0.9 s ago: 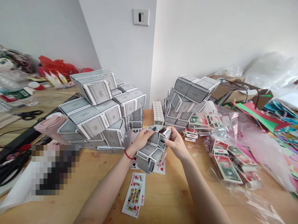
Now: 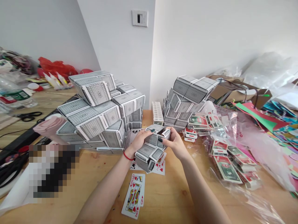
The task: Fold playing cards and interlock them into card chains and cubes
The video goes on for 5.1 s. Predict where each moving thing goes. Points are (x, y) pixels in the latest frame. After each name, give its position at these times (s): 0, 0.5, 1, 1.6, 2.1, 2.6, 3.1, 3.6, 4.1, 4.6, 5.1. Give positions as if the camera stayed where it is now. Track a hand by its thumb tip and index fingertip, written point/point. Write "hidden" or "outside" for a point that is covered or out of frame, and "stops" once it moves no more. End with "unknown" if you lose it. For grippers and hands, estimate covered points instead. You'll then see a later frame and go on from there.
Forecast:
interlocked playing-card cube chain: (152, 148) (152, 148) (151, 146) (146, 138) (148, 139) (148, 138) (148, 138) (146, 137) (146, 138) stops
left hand: (153, 132)/(154, 135) (153, 132)/(154, 136) (158, 137)/(157, 133) (150, 132)/(149, 126) (152, 135)/(152, 130) (153, 133)/(152, 129) (152, 134)/(151, 130) (150, 132)/(148, 129) (151, 133)/(149, 130) (151, 135)/(150, 132) (151, 137)/(151, 133)
right hand: (161, 140)/(167, 133) (161, 139)/(166, 132) (160, 139)/(162, 128) (153, 142)/(151, 140) (154, 146)/(152, 142) (154, 145)/(152, 141) (154, 149)/(151, 142) (152, 148)/(150, 141) (149, 154)/(154, 143) (150, 156)/(153, 144) (151, 158)/(152, 144)

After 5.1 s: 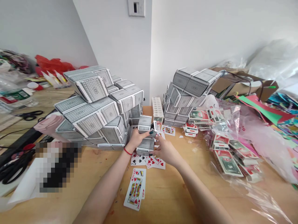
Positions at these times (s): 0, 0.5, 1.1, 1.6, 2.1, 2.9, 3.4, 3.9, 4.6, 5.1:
interlocked playing-card cube chain: (146, 136) (145, 136) (143, 136) (142, 135) (143, 136) (145, 136) (155, 128) (155, 126) (156, 127) (158, 131)
left hand: (151, 133)/(150, 129) (150, 133)/(149, 129) (148, 133)/(147, 129) (145, 129)/(146, 123) (148, 129)/(148, 124) (146, 126)/(147, 120) (157, 135)/(153, 122) (158, 137)/(154, 121) (159, 140)/(155, 124) (160, 143)/(157, 128)
right hand: (151, 153)/(152, 140) (150, 153)/(149, 147) (146, 153)/(148, 145) (147, 151)/(146, 146) (147, 150)/(145, 148) (149, 150)/(142, 146) (154, 144)/(150, 136) (153, 145)/(151, 135) (166, 135)/(169, 120) (161, 138)/(166, 122)

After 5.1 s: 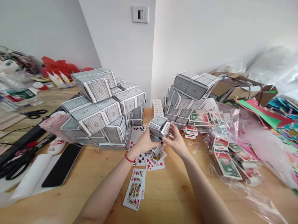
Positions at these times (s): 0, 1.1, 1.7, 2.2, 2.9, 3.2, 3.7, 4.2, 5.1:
interlocked playing-card cube chain: (158, 132) (157, 140) (155, 143) (154, 144) (153, 142) (152, 142) (153, 142) (148, 143) (148, 143)
left hand: (160, 143)/(157, 129) (158, 136)/(158, 127) (155, 140)/(158, 134) (153, 138)/(156, 136) (152, 136)/(151, 136) (152, 135)/(151, 136) (154, 135)/(154, 136) (150, 132)/(150, 131) (150, 134)/(150, 133)
right hand: (161, 139)/(167, 123) (163, 140)/(162, 126) (164, 145)/(161, 131) (166, 144)/(166, 143) (164, 142)/(162, 145) (164, 142)/(162, 146) (164, 142)/(162, 147) (161, 147)/(161, 146) (160, 145)/(160, 150)

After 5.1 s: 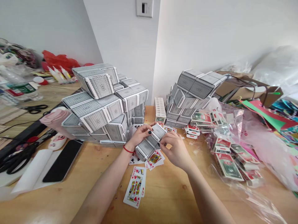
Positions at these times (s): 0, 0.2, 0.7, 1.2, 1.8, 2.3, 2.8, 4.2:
interlocked playing-card cube chain: (150, 142) (150, 142) (150, 142) (150, 144) (151, 146) (151, 146) (150, 145) (157, 131)
left hand: (152, 133)/(151, 132) (151, 133)/(150, 132) (153, 133)/(152, 133) (153, 127)/(152, 127) (154, 127)/(153, 127) (154, 128)/(153, 128) (154, 129)/(153, 128) (153, 130)/(151, 115)
right hand: (162, 144)/(162, 149) (161, 145)/(162, 150) (161, 144)/(161, 150) (164, 143)/(162, 136) (163, 142)/(162, 140) (163, 143)/(161, 142) (163, 143)/(162, 143) (169, 133)/(157, 141)

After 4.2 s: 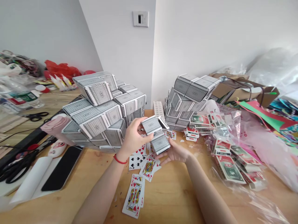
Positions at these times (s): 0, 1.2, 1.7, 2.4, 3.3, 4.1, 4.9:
interlocked playing-card cube chain: (156, 134) (161, 135) (164, 137) (166, 137) (167, 137) (169, 133) (164, 135)
right hand: (168, 136)/(156, 145) (163, 137)/(163, 134) (166, 137)/(166, 135) (166, 137)/(166, 137) (164, 137)/(170, 132) (170, 134)/(172, 127) (168, 140)/(167, 128)

